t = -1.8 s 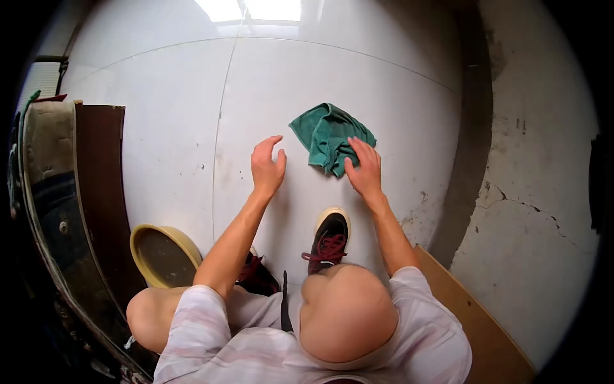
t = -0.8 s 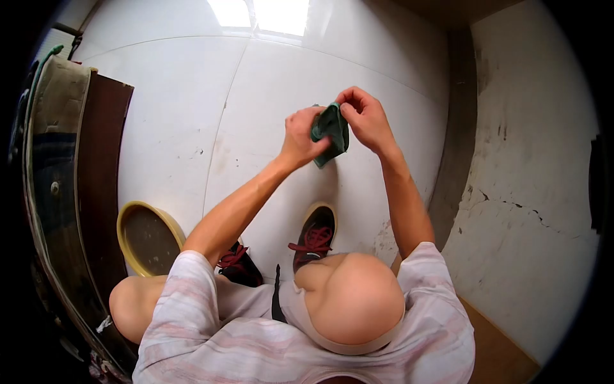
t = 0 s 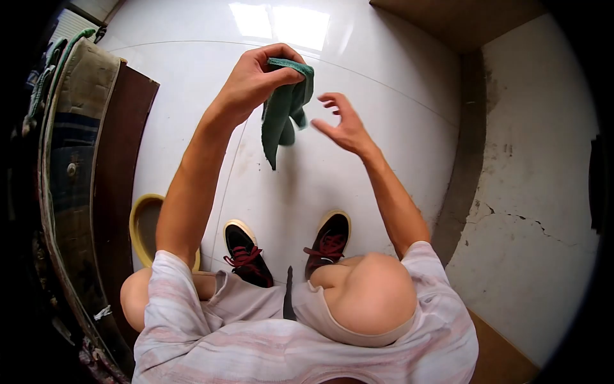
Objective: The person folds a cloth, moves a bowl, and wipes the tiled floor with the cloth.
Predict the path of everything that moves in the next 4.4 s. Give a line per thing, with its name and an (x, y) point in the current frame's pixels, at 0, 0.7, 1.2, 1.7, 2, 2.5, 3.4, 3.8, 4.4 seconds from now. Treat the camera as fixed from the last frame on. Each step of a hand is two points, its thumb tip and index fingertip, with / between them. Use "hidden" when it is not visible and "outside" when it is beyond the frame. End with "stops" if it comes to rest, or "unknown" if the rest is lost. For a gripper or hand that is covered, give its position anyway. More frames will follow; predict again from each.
green cloth: (284, 108) (268, 92) (289, 101) (297, 112) (292, 117) (288, 117) (283, 127) (282, 117) (278, 102)
left hand: (301, 78)/(304, 72) (257, 59)/(256, 60) (255, 47)/(257, 50) (275, 70)/(277, 76) (286, 76)/(290, 83) (279, 91)/(282, 95) (277, 109)/(279, 108) (258, 104)/(260, 102) (231, 90)/(231, 87)
right hand: (315, 122)/(321, 99) (297, 109)/(294, 107) (349, 103)/(348, 104) (370, 128)/(363, 124) (328, 120)/(307, 115) (310, 105)/(309, 101) (282, 102)/(287, 99) (301, 114)/(304, 107) (312, 90)/(317, 83)

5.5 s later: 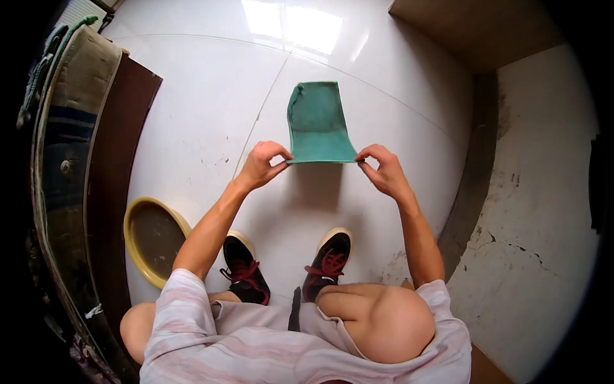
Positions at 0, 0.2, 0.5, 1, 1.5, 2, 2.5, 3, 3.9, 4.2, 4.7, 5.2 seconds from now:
green cloth: (319, 125) (319, 136) (317, 122) (332, 62) (320, 100) (315, 133) (313, 125) (308, 108) (319, 115) (346, 109) (341, 114) (397, 159)
left hand: (289, 163)/(288, 159) (291, 183)/(289, 180) (289, 154)/(288, 146) (277, 47)/(274, 36) (271, 45)/(268, 38) (284, 182)/(285, 179) (286, 162)/(284, 157) (274, 125)/(267, 110) (281, 150)/(274, 132) (269, 154)/(263, 137) (302, 152)/(298, 132) (325, 143)/(326, 120)
right hand: (363, 162)/(360, 158) (359, 176)/(359, 170) (366, 147)/(366, 142) (418, 65)/(420, 54) (392, 54)/(388, 46) (362, 172)/(361, 168) (361, 150)/(359, 145) (316, 105)/(325, 84) (293, 112)/(303, 93) (328, 102)/(338, 86) (317, 108)/(329, 89) (379, 146)/(398, 136)

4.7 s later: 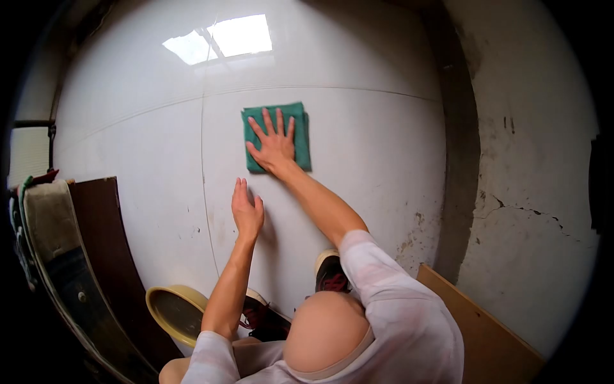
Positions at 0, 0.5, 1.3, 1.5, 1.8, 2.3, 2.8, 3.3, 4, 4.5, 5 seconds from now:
green cloth: (276, 137) (359, 156) (313, 107) (327, 73) (362, 120) (402, 120) (400, 84) (382, 49) (405, 89) (414, 98) (415, 126)
left hand: (255, 197)/(243, 179) (274, 176)/(263, 153) (294, 164)/(262, 135) (295, 165)/(261, 135) (295, 164)/(262, 135) (301, 162)/(275, 127) (354, 145)/(317, 112) stops
right hand: (249, 144)/(251, 118) (334, 151)/(350, 130) (287, 110)/(293, 85) (305, 69)/(315, 50) (338, 114)/(355, 95) (383, 110)/(402, 98) (381, 74)/(398, 63) (363, 41)/(378, 29) (384, 84)/(402, 72) (394, 94)/(409, 79) (395, 123)/(412, 105)

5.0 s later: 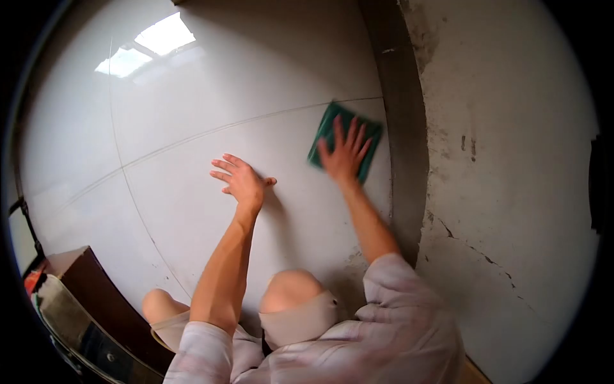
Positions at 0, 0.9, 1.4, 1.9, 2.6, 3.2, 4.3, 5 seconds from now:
green cloth: (344, 142) (331, 113) (316, 150) (272, 196) (208, 187) (192, 202) (194, 274) (174, 258)
left hand: (274, 184)/(224, 159) (224, 210)/(205, 198) (191, 271)/(182, 263) (206, 293)/(204, 287) (173, 315)/(172, 311) (199, 309)/(197, 304) (199, 319)/(195, 314) (194, 360)/(188, 354)
right hand: (319, 141)/(338, 117) (307, 104)/(321, 82) (293, 149)/(300, 123) (263, 203)/(250, 184) (195, 194)/(186, 171) (181, 208)/(170, 187) (196, 281)/(178, 272) (176, 264)/(158, 253)

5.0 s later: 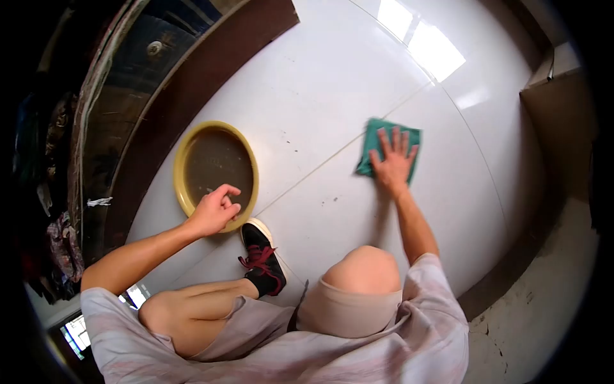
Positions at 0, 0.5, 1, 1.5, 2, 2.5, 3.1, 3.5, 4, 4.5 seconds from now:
green cloth: (389, 152) (312, 161) (306, 162) (306, 162) (306, 162) (306, 162) (306, 162) (306, 162) (326, 154) (323, 160)
yellow plastic bowl: (216, 174) (216, 174) (216, 174) (218, 176) (206, 180) (182, 201) (170, 217) (163, 206) stops
left hand: (237, 207)/(238, 193) (223, 242)/(229, 240) (193, 222)/(199, 219) (192, 211)/(195, 209) (181, 217)/(184, 214) (162, 238)/(167, 234) (147, 236)/(139, 233) (238, 178)/(228, 158) (234, 164)/(224, 148) (232, 161)/(215, 146)
right hand: (373, 152)/(383, 130) (298, 171)/(296, 148) (250, 114)/(257, 120) (244, 129)/(247, 131) (220, 138)/(223, 140) (189, 164)/(189, 165) (180, 183)/(180, 179) (300, 146)/(305, 130) (315, 148)/(328, 129) (312, 161)/(319, 139)

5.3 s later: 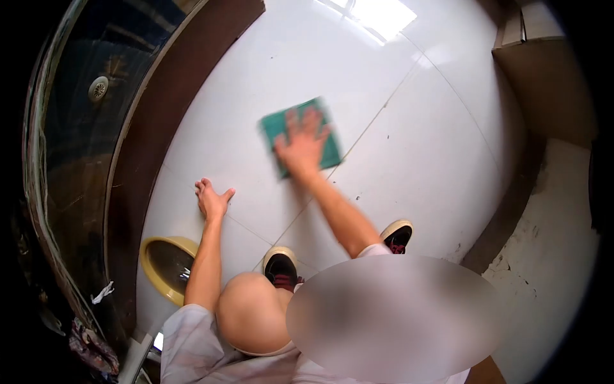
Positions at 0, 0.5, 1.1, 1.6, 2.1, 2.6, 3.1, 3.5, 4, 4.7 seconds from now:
green cloth: (300, 137) (380, 118) (399, 140) (357, 140) (351, 108) (377, 85) (359, 77) (293, 126) (231, 119) (248, 140)
left hand: (232, 192)/(202, 179) (228, 192)/(201, 178) (227, 195)/(202, 179) (231, 191)/(203, 180) (247, 167)/(226, 153) (225, 169)/(211, 160) (222, 169)/(213, 160) (206, 182)/(193, 172) (207, 189)/(196, 177) (207, 195)/(198, 179)
right hand: (280, 138)/(294, 111) (367, 103)/(388, 91) (388, 124)/(410, 116) (340, 129)/(359, 110) (332, 100)/(348, 81) (360, 72)/(381, 59) (340, 68)/(367, 52) (277, 131)/(278, 104) (224, 128)/(215, 104) (242, 154)/(227, 129)

